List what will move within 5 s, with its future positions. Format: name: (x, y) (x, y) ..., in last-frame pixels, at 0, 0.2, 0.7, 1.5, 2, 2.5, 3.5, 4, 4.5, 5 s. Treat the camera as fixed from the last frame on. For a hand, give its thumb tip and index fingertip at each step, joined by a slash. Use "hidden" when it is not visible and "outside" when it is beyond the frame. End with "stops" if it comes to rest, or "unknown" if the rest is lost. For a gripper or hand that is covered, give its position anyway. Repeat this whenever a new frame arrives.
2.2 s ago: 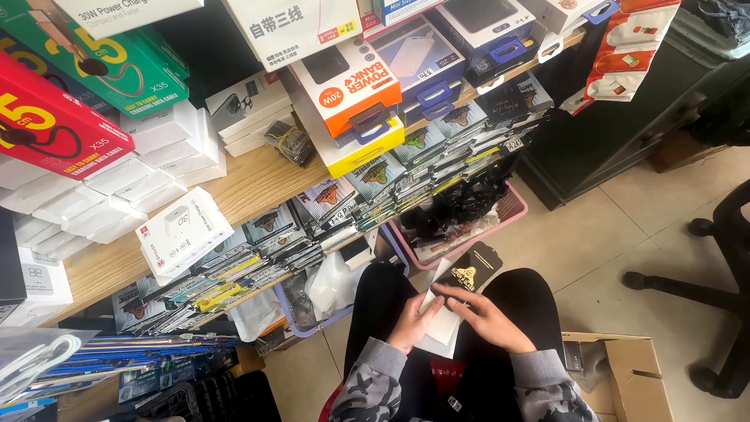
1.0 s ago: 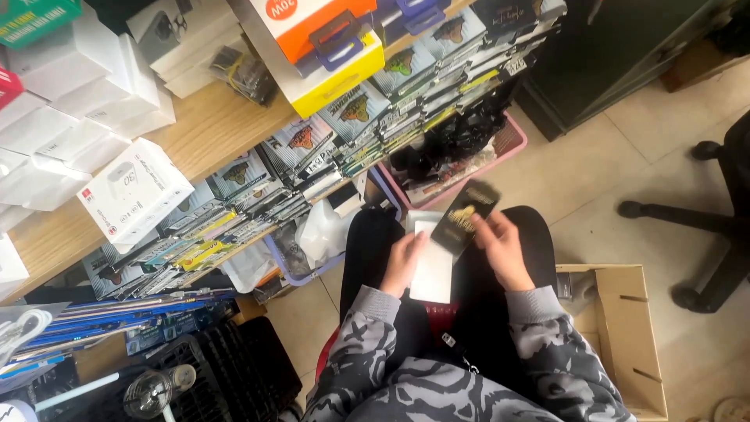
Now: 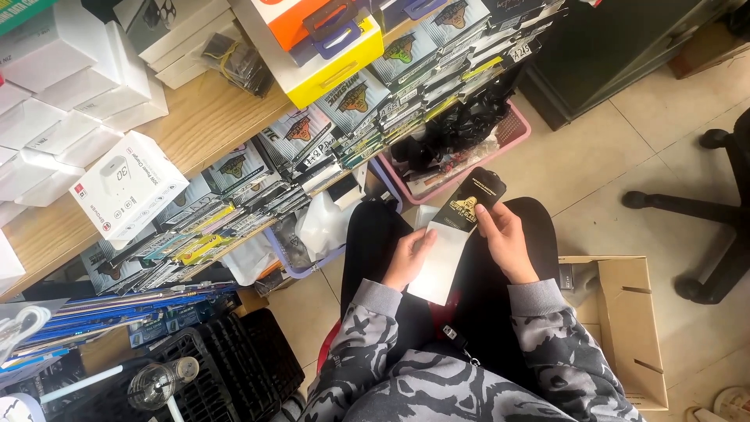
black screen protector with gold logo: (466, 204) (461, 209) (454, 218) (445, 221) hidden hidden hidden hidden hidden hidden
white paper sleeve: (437, 263) (437, 263) (436, 263) (436, 260) (433, 260) (598, 220) (555, 345) hidden hidden hidden
white paper sleeve: hidden hidden hidden hidden hidden (430, 242) (449, 244) (430, 242) (426, 247) (438, 246)
stack of white paper sleeves: (425, 229) (424, 229) (424, 228) (422, 229) (422, 227) (430, 244) (448, 245) (429, 244) (426, 249) (416, 237)
left hand: (437, 230)/(446, 238) (437, 231)/(446, 237) (440, 235)/(448, 239) (434, 232)/(442, 235) (433, 231)/(440, 232) (427, 228)/(437, 229) (450, 230)/(457, 234) (429, 240)/(436, 232) stops
right hand: (478, 205)/(473, 219) (468, 209)/(466, 224) (467, 223)/(481, 185) (458, 228)/(454, 210) (451, 238)/(449, 222) (632, 243)/(662, 232) (548, 362)/(555, 351) (581, 282)/(581, 274) (456, 211)/(455, 193) (449, 218)/(448, 206)

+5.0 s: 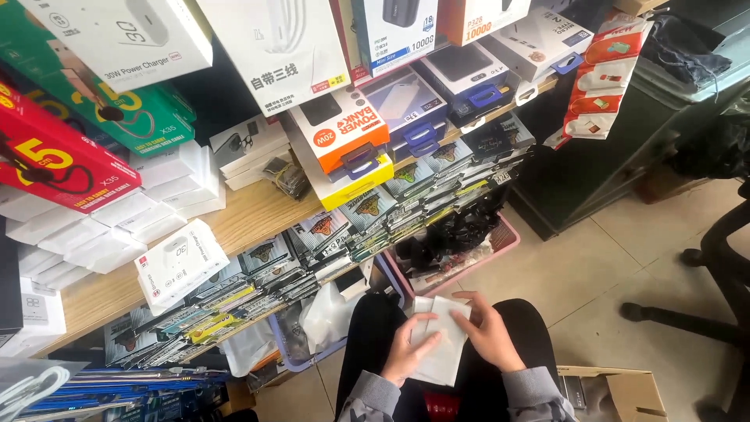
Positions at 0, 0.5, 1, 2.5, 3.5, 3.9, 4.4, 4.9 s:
black screen protector with gold logo: hidden hidden (464, 304) (446, 297) (451, 299) stops
white paper sleeve: (443, 339) (441, 335) (445, 340) (424, 324) (424, 323) (429, 328) stops
stack of white paper sleeves: (422, 328) (429, 362) (430, 369) (428, 356) (429, 358) stops
left hand: (440, 333)/(438, 319) (446, 338)/(446, 331) (448, 343)/(451, 336) (430, 325)/(434, 327) stops
right hand: (453, 311)/(451, 300) (465, 299)/(457, 314) (477, 294)/(472, 301) (445, 319)/(433, 294) (440, 329)/(422, 315) (465, 298)/(468, 269) (437, 338)/(419, 321) (457, 303)/(460, 272)

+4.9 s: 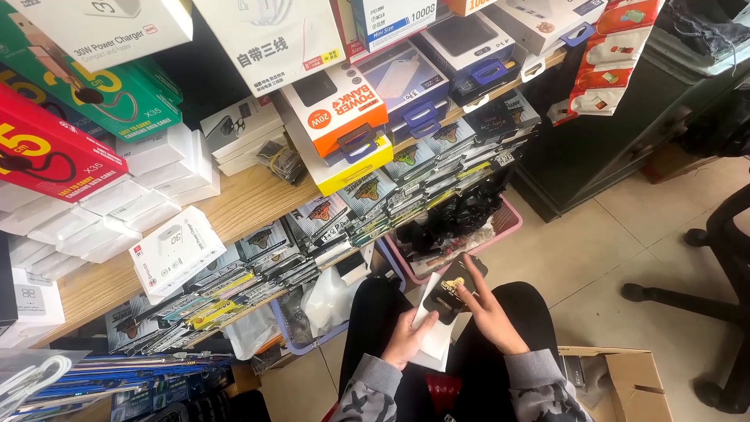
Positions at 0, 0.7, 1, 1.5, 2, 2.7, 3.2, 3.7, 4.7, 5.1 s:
black screen protector with gold logo: (456, 288) (453, 288) (445, 280) (449, 284) (434, 273) (448, 283) (449, 284) (453, 286) (447, 281) (448, 290)
left hand: (436, 314)/(440, 314) (435, 314)/(438, 313) (429, 308)/(433, 308) (432, 310)/(437, 310) (421, 303)/(426, 303) (431, 309)/(436, 309) (433, 311)/(435, 314) (437, 314)/(436, 321) (431, 310)/(435, 312) (430, 317)/(433, 316)
right hand: (459, 287)/(462, 256) (463, 284)/(470, 252) (442, 311)/(428, 290) (464, 283)/(470, 252) (441, 315)/(423, 302) (453, 294)/(453, 264) (447, 302)/(434, 281) (446, 303)/(437, 274) (440, 319)/(422, 300) (456, 295)/(459, 260)

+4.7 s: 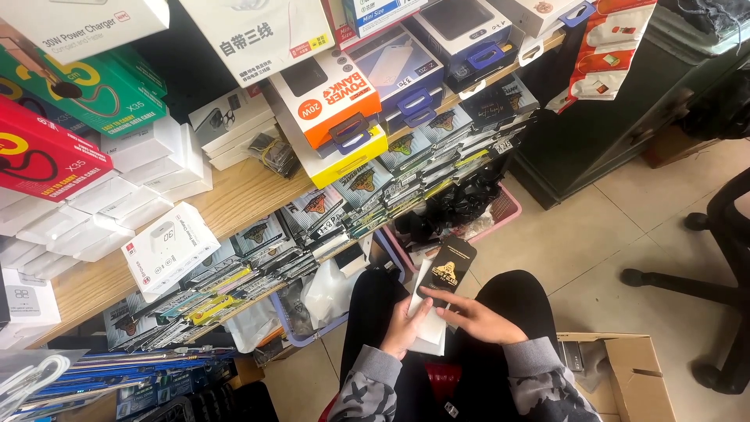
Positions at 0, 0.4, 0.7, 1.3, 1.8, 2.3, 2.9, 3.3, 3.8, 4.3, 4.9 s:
black screen protector with gold logo: (446, 271) (447, 279) (436, 293) (436, 322) (449, 339) (449, 337) (450, 338) (458, 354) (460, 352) (460, 358) (456, 349)
white paper sleeve: (424, 301) (426, 310) (417, 328) (418, 357) (428, 374) (425, 365) (426, 374) (432, 381) stops
stack of white paper sleeves: (429, 332) (429, 339) (423, 356) (426, 387) (435, 402) (433, 392) (435, 401) (436, 411) (434, 411) stops
left hand: (430, 300)/(434, 302) (429, 307)/(432, 306) (423, 323)/(427, 322) (423, 353)/(428, 345) (434, 367)/(439, 362) (433, 363)/(436, 357) (437, 366)/(436, 371) (446, 376)/(445, 379) (444, 379)/(443, 380) (446, 377)/(445, 377) (445, 371)/(443, 371)
right hand: (439, 309)/(421, 291) (455, 285)/(458, 250) (447, 309)/(446, 272) (440, 374)/(419, 357) (456, 355)/(458, 312) (451, 375)/(434, 345) (441, 380)/(427, 351) (465, 362)/(466, 321) (442, 386)/(429, 355) (465, 364)/(476, 316) (458, 365)/(460, 323)

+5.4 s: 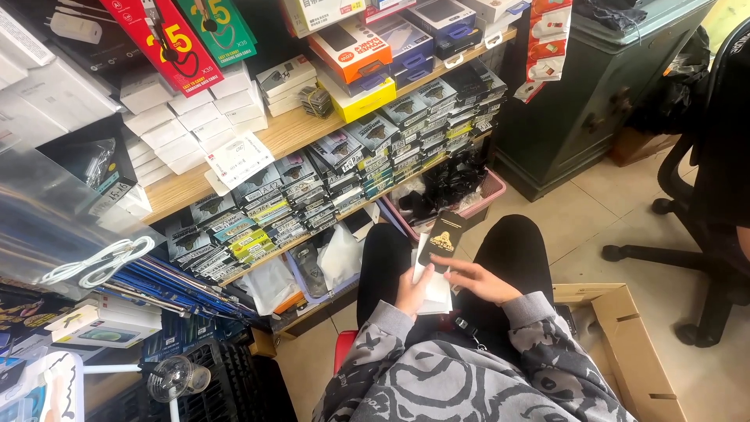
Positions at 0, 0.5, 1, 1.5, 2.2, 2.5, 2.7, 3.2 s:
black screen protector with gold logo: (443, 240) (448, 242) (453, 251) (484, 227) (465, 237) (457, 242) (457, 242) hidden
white paper sleeve: (429, 275) (431, 281) (438, 286) stops
stack of white paper sleeves: (435, 294) (437, 297) (438, 302) (427, 275) (427, 269) (425, 266) (426, 266) (421, 263)
right hand: (439, 269)/(429, 254) (465, 247)/(475, 225) (458, 251)/(456, 249) (487, 235)/(487, 232) (475, 241)/(471, 237) (461, 251)/(465, 229) (463, 252)/(472, 222) (454, 260)/(450, 252)

